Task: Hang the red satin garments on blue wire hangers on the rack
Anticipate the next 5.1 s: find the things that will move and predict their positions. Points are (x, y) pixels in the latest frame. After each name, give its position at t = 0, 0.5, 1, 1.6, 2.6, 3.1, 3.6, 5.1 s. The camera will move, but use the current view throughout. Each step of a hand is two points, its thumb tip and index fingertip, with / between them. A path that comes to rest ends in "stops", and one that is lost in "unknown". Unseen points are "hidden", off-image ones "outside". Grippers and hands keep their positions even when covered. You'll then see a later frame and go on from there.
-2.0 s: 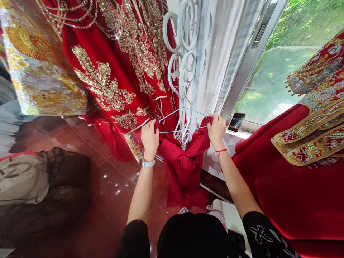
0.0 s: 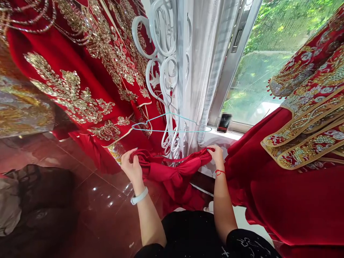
blue wire hanger: (171, 123) (171, 123) (171, 123) (171, 123) (162, 129) (166, 130) (170, 129) (173, 127)
left hand: (136, 156)/(137, 149) (139, 156)/(141, 150) (137, 156)/(139, 150) (128, 159)/(130, 153) (134, 169)/(137, 165) (141, 171)/(140, 163) (137, 165)/(121, 156) (147, 136)/(142, 119)

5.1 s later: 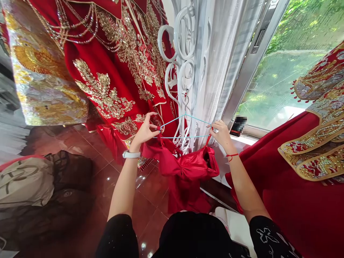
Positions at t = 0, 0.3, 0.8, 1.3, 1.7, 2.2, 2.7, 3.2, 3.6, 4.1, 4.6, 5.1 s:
red satin dress: (183, 176) (184, 176) (186, 177) (188, 176) (191, 177) (192, 175) (187, 175) (187, 169) (187, 170) (188, 170) (192, 166) (194, 168)
left hand: (161, 132)/(157, 117) (163, 133)/(161, 128) (163, 137)/(162, 133) (161, 138)/(162, 134) (161, 138)/(161, 135) (163, 139)/(163, 136) (162, 140)/(155, 130) (159, 155)/(154, 146) (155, 142)/(153, 137) (165, 139)/(164, 131) (210, 138)/(209, 131) (213, 138)/(209, 139)
right hand: (211, 129)/(206, 130) (212, 129)/(207, 131) (219, 134)/(223, 124) (228, 155)/(224, 159) (234, 142)/(234, 138) (219, 126)/(219, 127) (202, 134)/(199, 128) (158, 140)/(158, 142) (160, 140)/(159, 143) (198, 134)/(195, 128) (222, 144)/(220, 138) (232, 129)/(230, 130)

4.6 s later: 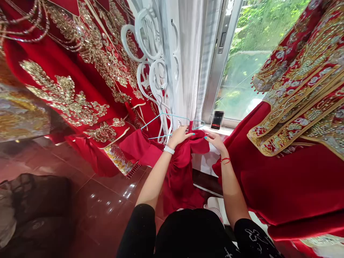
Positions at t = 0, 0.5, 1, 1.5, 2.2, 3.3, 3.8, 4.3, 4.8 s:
red satin dress: (179, 163) (180, 165) (181, 165) (178, 166) (179, 170) (173, 164) (163, 165) (169, 166) (172, 168)
left hand: (192, 133)/(190, 127) (194, 133)/(191, 135) (195, 135)/(195, 134) (186, 132)/(189, 127) (188, 140)/(188, 140) (161, 163)/(152, 154) (150, 166)/(147, 155) (145, 138)/(137, 129) (141, 138)/(135, 131)
right hand: (203, 138)/(202, 133) (209, 123)/(208, 124) (205, 120)/(204, 122) (192, 122)/(191, 124) (187, 125)/(185, 124) (139, 144)/(140, 141) (171, 141)/(168, 139) (192, 126)/(191, 119) (194, 123)/(192, 120)

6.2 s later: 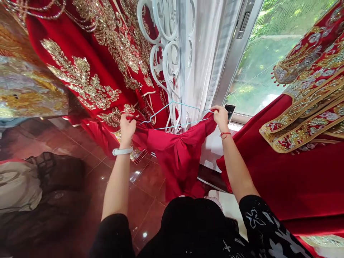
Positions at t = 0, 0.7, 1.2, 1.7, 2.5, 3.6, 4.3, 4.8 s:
red satin dress: (181, 152) (180, 164) (178, 170) (179, 173) (180, 165) (177, 165) (180, 166) (182, 165)
blue wire hanger: (175, 115) (175, 115) (175, 115) (175, 115) (175, 115) (166, 114) (171, 115) (174, 117)
left hand: (133, 122)/(133, 116) (142, 143)/(144, 139) (140, 148)/(143, 144) (142, 146)/(144, 141) (134, 151)/(137, 147) (137, 160)/(140, 159) (140, 154)/(142, 156) (145, 148)/(135, 147)
right hand: (216, 112)/(209, 110) (213, 136)/(209, 135) (211, 143)/(208, 147) (204, 150)/(206, 153) (213, 121)/(214, 118) (188, 119)/(190, 119) (195, 118)/(198, 122) (203, 119)/(202, 119)

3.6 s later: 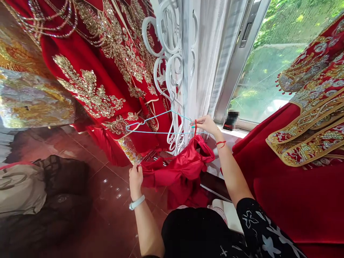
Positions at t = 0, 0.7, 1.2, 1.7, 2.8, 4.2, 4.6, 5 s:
blue wire hanger: (169, 123) (174, 124) (176, 125) (180, 124) stops
left hand: (139, 167)/(142, 167) (142, 161)/(144, 163) (148, 156)/(138, 154) (151, 134)/(134, 119) (146, 157)/(142, 156) (156, 136)/(156, 134) stops
right hand: (191, 127)/(193, 127) (198, 126)/(202, 130) (206, 127)/(205, 127) (209, 124)/(208, 125) (160, 142)/(158, 143) (207, 143)/(208, 137) unknown

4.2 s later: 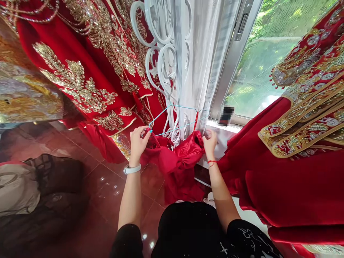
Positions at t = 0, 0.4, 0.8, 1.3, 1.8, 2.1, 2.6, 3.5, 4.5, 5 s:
red satin dress: (178, 167) (179, 166) (180, 168) (185, 166) (184, 165) (183, 163) (180, 161) (179, 158) (182, 157) (183, 156)
left hand: (150, 132)/(150, 129) (150, 131)/(151, 128) (151, 131)/(151, 128) (150, 131)/(150, 128) (152, 131)/(152, 130) (152, 131)/(150, 127) (148, 148)/(142, 140) (145, 134)/(142, 134) (196, 125)/(197, 119) (198, 124)/(197, 123)

